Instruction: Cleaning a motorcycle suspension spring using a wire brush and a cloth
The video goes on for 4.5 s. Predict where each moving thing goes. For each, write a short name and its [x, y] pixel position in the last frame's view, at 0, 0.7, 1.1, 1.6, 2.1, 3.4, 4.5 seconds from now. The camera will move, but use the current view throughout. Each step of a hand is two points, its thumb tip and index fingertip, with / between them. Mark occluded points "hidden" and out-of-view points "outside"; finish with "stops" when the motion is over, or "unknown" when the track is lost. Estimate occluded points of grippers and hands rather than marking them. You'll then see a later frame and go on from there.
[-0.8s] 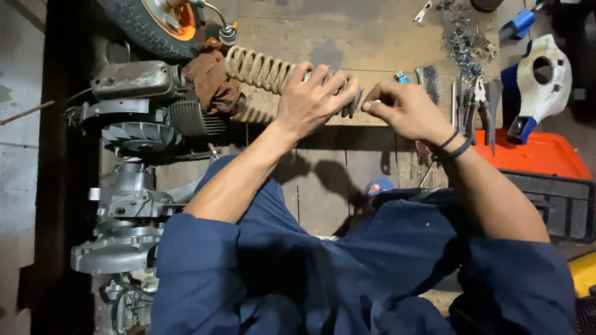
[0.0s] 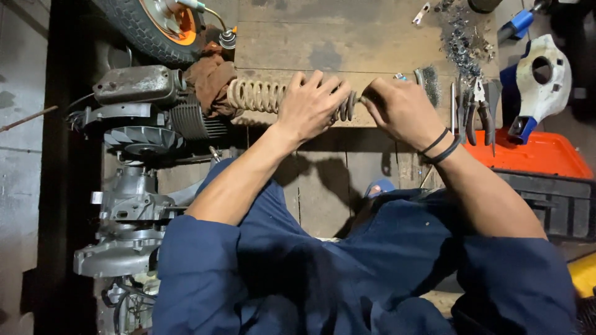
rusty coil suspension spring: [292, 100] [314, 117] [314, 138] [317, 143] [319, 144] [330, 94] [350, 84]
small thin metal scraping tool: [361, 99] [360, 96] [360, 99] [359, 102] [362, 91] [355, 83] hidden
left hand: [339, 97]/[344, 87] [342, 123]/[341, 88] [342, 142]/[353, 116] [345, 142]/[350, 126] [347, 145]/[354, 126] [347, 112]/[334, 80] [372, 95]/[349, 77]
right hand: [365, 102]/[369, 97] [368, 94]/[371, 88] [366, 101]/[370, 94] [365, 100]/[369, 91] [371, 91]/[375, 91] [369, 85]/[368, 77] [364, 83]/[361, 78]

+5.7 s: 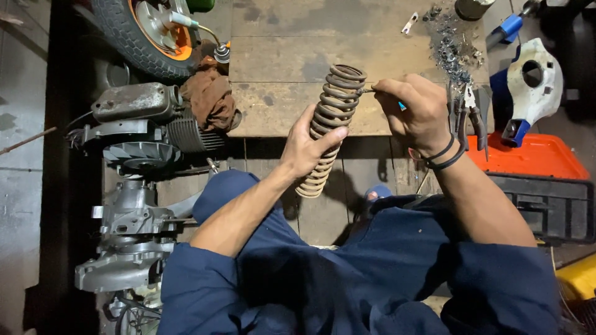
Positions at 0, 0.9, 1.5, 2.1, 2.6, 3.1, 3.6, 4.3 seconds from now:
rusty coil suspension spring: [331, 128] [330, 138] [329, 149] [332, 153] [337, 147] [331, 133] [322, 135] [320, 137]
small thin metal scraping tool: [368, 90] [367, 92] [366, 97] hidden hidden [365, 92] [357, 94] [353, 96]
left hand: [352, 134]/[337, 116] [353, 139]/[342, 114] [354, 147]/[348, 124] [354, 152]/[356, 137] [356, 145]/[354, 129] [358, 136]/[335, 109] [352, 117]/[340, 101] [346, 119]/[333, 102]
right hand: [379, 88]/[375, 86] [375, 90]/[371, 88] [368, 98]/[365, 93] [363, 98]/[357, 92] [366, 91]/[364, 88] [361, 89]/[357, 86] [363, 94]/[361, 94] [356, 99]/[360, 100]

